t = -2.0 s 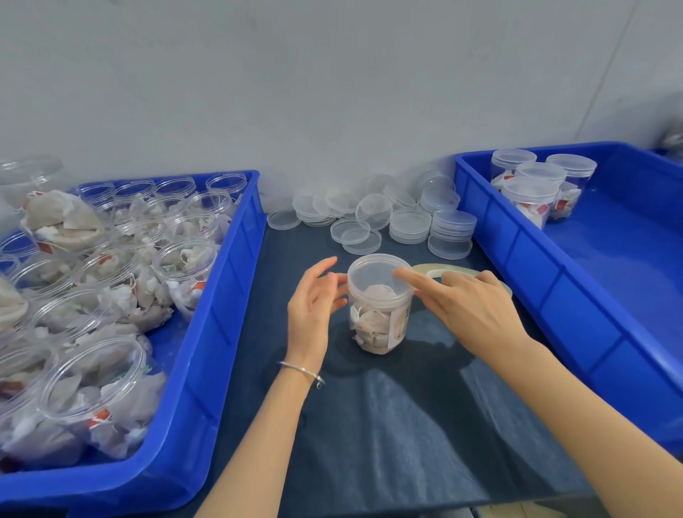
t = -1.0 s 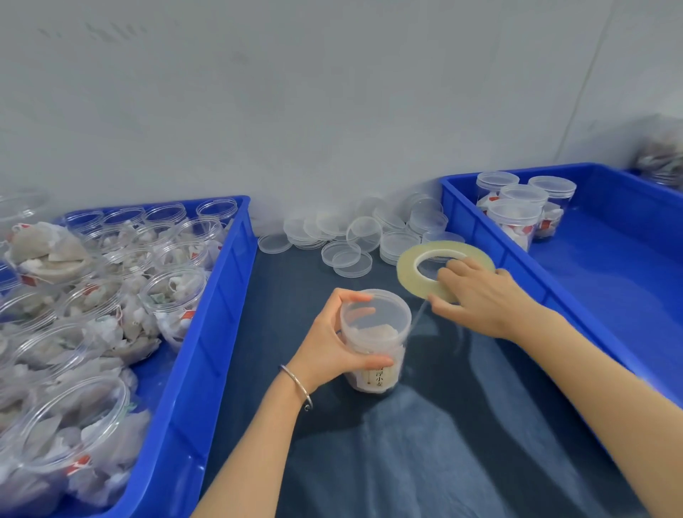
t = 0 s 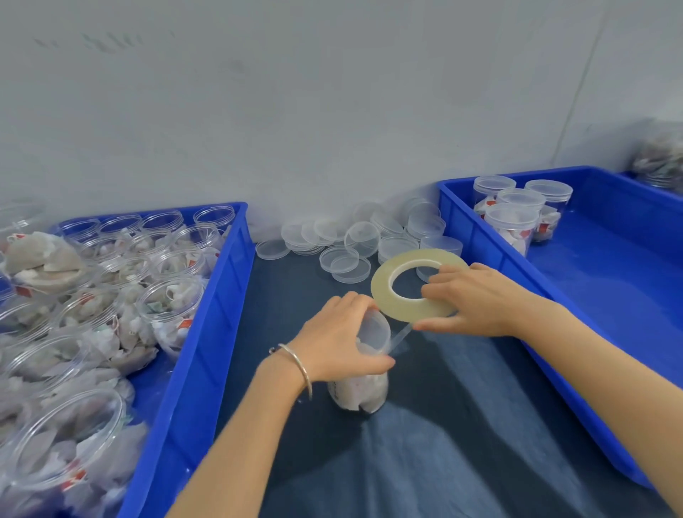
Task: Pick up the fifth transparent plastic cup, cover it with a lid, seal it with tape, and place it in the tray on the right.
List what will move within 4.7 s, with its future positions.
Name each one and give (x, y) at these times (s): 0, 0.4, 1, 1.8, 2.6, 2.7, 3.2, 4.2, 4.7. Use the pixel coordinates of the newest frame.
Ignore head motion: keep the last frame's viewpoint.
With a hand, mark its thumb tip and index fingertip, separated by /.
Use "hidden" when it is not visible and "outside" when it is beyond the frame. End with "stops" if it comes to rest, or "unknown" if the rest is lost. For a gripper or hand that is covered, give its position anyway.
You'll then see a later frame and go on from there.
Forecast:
transparent plastic cup of tea bags with lid: (360, 361) (358, 364) (356, 363) (359, 360) (352, 352) (351, 353) (343, 339) (345, 314) (307, 303)
yellowish roll of clear tape: (419, 284) (415, 281) (399, 287) (397, 288) (394, 278) (395, 279) (404, 285) (418, 285) (397, 332)
left hand: (393, 358)/(380, 312) (376, 373)/(391, 325) (347, 368)/(388, 324) (389, 321)/(378, 306) (390, 318)/(374, 307) (386, 320)/(374, 308) (378, 310)/(370, 300) (374, 294)/(370, 285) (340, 286)/(327, 266)
right hand: (412, 325)/(436, 310) (411, 308)/(434, 301) (396, 305)/(412, 304) (388, 310)/(403, 304) (383, 302)/(400, 298) (383, 303)/(400, 299) (385, 304)/(403, 304) (382, 290)/(402, 299) (376, 347)/(390, 354)

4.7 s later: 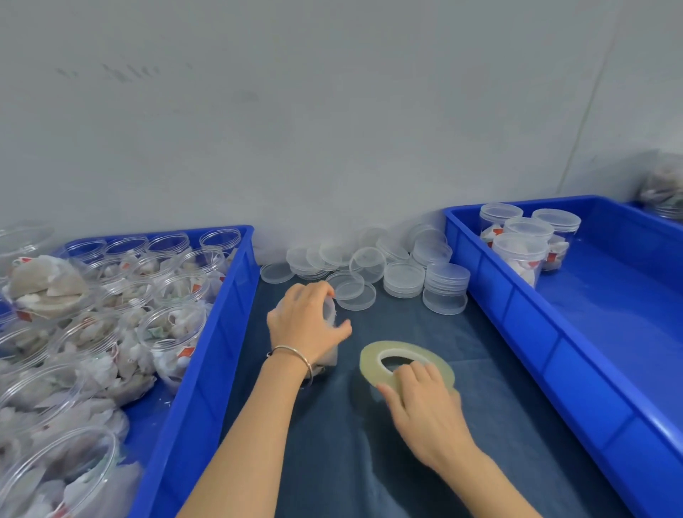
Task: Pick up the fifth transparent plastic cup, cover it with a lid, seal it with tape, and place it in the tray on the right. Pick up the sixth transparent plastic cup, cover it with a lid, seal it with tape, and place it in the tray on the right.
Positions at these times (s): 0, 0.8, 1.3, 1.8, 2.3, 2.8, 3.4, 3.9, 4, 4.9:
transparent plastic cup of tea bags with lid: (313, 335) (591, 250) (540, 280) stops
yellowish roll of clear tape: (406, 368) (387, 375) stops
transparent plastic cup of tea bags: (177, 343) (177, 343) (177, 343) (177, 340) (176, 337) (161, 298) (307, 331) (365, 353) (372, 362) (375, 372)
round translucent plastic lid: (444, 303) (444, 303) (444, 303) (444, 303) (444, 303) (444, 303) (444, 303) (443, 309) (446, 316) (372, 337)
left hand: (346, 316)/(333, 295) (543, 337)/(561, 316) (494, 339)/(502, 336) (198, 295)/(205, 265) (166, 361)/(158, 328) (162, 318)/(162, 317) (319, 345)/(316, 347) (399, 374)/(363, 340) (404, 379)/(365, 339) (410, 371)/(385, 326)
right hand: (383, 382)/(397, 389) (548, 252)/(626, 241) (527, 273)/(566, 273) (331, 284)/(333, 241) (179, 352)/(184, 306) (168, 314)/(165, 304) (358, 353)/(354, 317) (436, 322)/(446, 324) (436, 323)/(448, 333) (339, 347)/(342, 300)

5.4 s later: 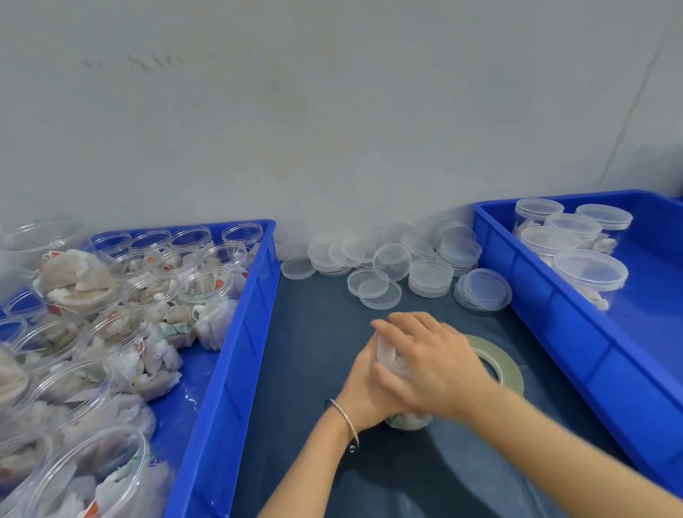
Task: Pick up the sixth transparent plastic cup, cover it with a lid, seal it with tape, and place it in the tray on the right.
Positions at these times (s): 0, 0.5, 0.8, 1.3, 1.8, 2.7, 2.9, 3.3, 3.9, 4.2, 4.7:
yellowish roll of clear tape: (479, 373) (479, 373) (479, 373) (475, 375) (488, 361) (498, 390) (505, 386) (523, 380) (530, 378) (527, 380) (491, 380)
transparent plastic cup of tea bags: (406, 380) (405, 378) (402, 380) (384, 372) stops
round translucent plastic lid: (406, 348) (405, 346) (402, 349) (382, 343) stops
left hand: (435, 384)/(425, 344) (433, 380)/(435, 362) (434, 389)/(413, 336) (407, 372)/(347, 313) (469, 342)/(445, 297) (477, 380)/(473, 350) (470, 380)/(474, 370) (471, 387)/(475, 373) (458, 389)/(462, 384) (444, 385)/(452, 388) (488, 402)/(475, 354)
right hand: (378, 371)/(375, 332) (381, 364)/(375, 362) (374, 353)/(358, 335) (456, 410)/(459, 387) (487, 367)/(492, 382) (507, 387)/(487, 389) (510, 396)/(489, 395) (510, 387)/(489, 385) (499, 371)/(495, 371) (497, 379)/(493, 376) (498, 370)/(485, 395)

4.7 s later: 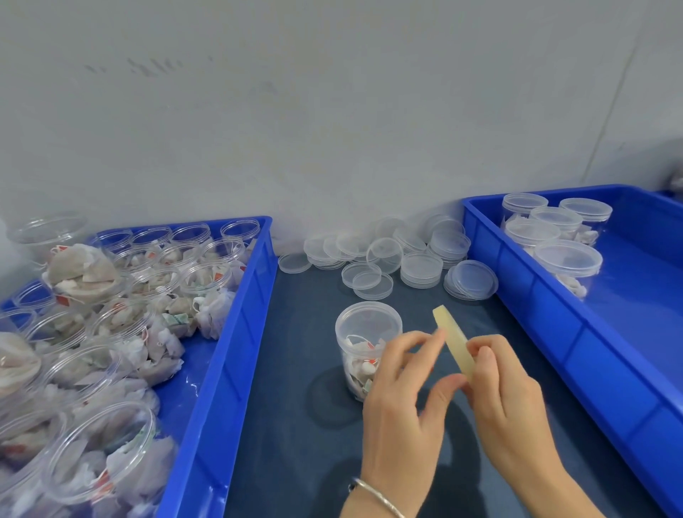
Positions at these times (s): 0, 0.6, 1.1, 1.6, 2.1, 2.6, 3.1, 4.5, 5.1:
yellowish roll of clear tape: (457, 344) (450, 361) (449, 364) (445, 361) (443, 360) (447, 357) (447, 357) (441, 362) (477, 357)
left hand: (461, 370)/(450, 328) (441, 371)/(436, 339) (435, 370)/(430, 352) (433, 373)/(429, 366) (427, 369)/(424, 352) (434, 368)/(436, 352) (436, 371)/(433, 369) (433, 356)/(430, 363) (355, 345)/(351, 355)
right hand: (471, 343)/(460, 366) (462, 368)/(453, 388) (457, 376)/(449, 396) (444, 372)/(439, 384) (440, 373)/(435, 380) (443, 370)/(440, 381) (446, 374)/(441, 381) (448, 370)/(440, 371) (444, 370)/(449, 299)

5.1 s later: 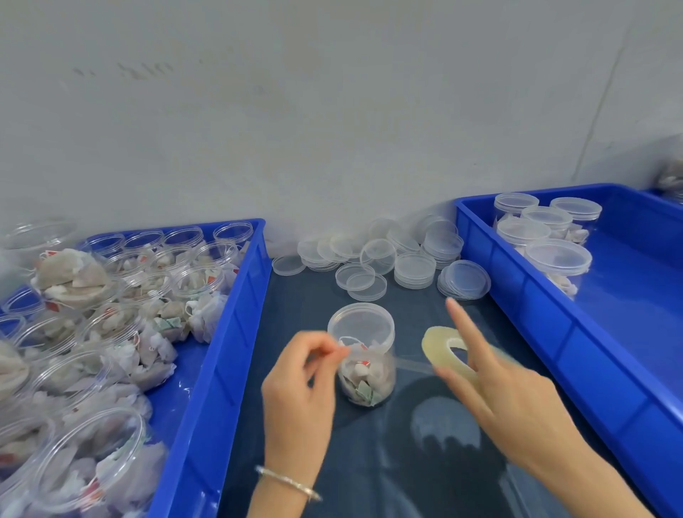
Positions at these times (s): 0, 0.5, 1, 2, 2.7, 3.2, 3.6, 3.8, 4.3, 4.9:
yellowish roll of clear tape: (465, 357) (470, 328) (466, 332) (449, 325) (445, 321) (476, 302) (429, 281) (405, 288) (402, 295) (428, 299)
transparent plastic cup of tea bags: (364, 355) (364, 355) (364, 355) (362, 349) (359, 350) (361, 354) (364, 362) (365, 362) (366, 360) (370, 367)
round translucent plastic lid: (361, 326) (361, 326) (361, 326) (362, 322) (357, 324) (358, 329) (362, 337) (362, 338) (364, 335) (367, 341)
left hand: (346, 347)/(342, 356) (330, 368)/(328, 379) (329, 360)/(327, 371) (333, 343)/(326, 345) (400, 363)/(355, 325) (384, 376)/(348, 331) (378, 390)/(349, 340) (377, 392)/(351, 340) (376, 388)/(349, 321) (403, 360)/(358, 304)
right hand: (434, 370)/(438, 300) (415, 352)/(399, 327) (411, 351)/(395, 328) (404, 346)/(396, 336) (392, 346)/(390, 305) (469, 331)/(493, 330) (411, 304)/(436, 305) (388, 308)/(413, 308) (397, 317)/(417, 320) (420, 334)/(439, 324)

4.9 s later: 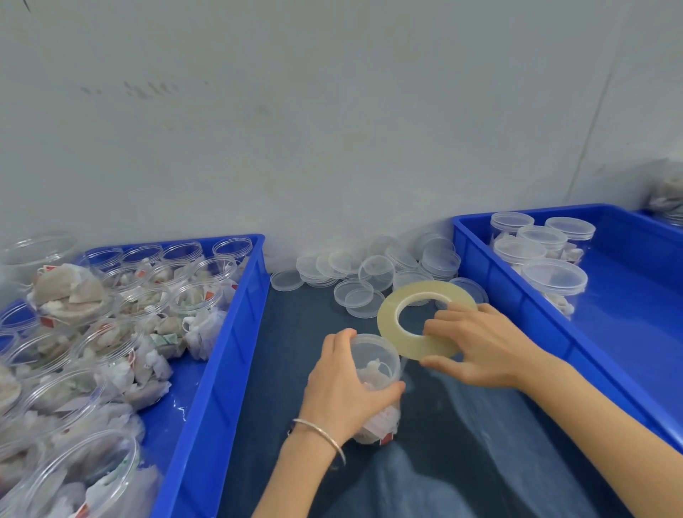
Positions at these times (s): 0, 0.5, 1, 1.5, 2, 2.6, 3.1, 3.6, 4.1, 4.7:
yellowish roll of clear tape: (427, 318) (416, 317) (414, 320) (415, 323) (427, 307) (423, 323) (438, 337) (421, 384) (402, 374) (408, 375)
transparent plastic cup of tea bags: (370, 389) (373, 389) (376, 385) (375, 380) (369, 373) (366, 376) (366, 372) (338, 335) (332, 346) (590, 264)
round translucent plastic lid: (367, 361) (372, 356) (374, 352) (373, 349) (367, 344) (362, 346) (344, 324) (329, 306) (330, 330) (593, 243)
left hand: (403, 381)/(358, 323) (370, 405)/(387, 343) (361, 403)/(393, 349) (410, 349)/(402, 338) (405, 351)/(391, 326) (399, 350)/(388, 341) (399, 344)/(391, 341) (365, 310)/(360, 305) (356, 345)/(356, 314) unknown
right hand: (420, 354)/(439, 344) (411, 339)/(434, 339) (419, 350)/(429, 347) (409, 349)/(416, 344) (420, 332)/(424, 325) (404, 344)/(430, 350) (402, 344)/(434, 360) (392, 380)/(416, 409) (378, 402)/(386, 368) (588, 257)/(624, 232)

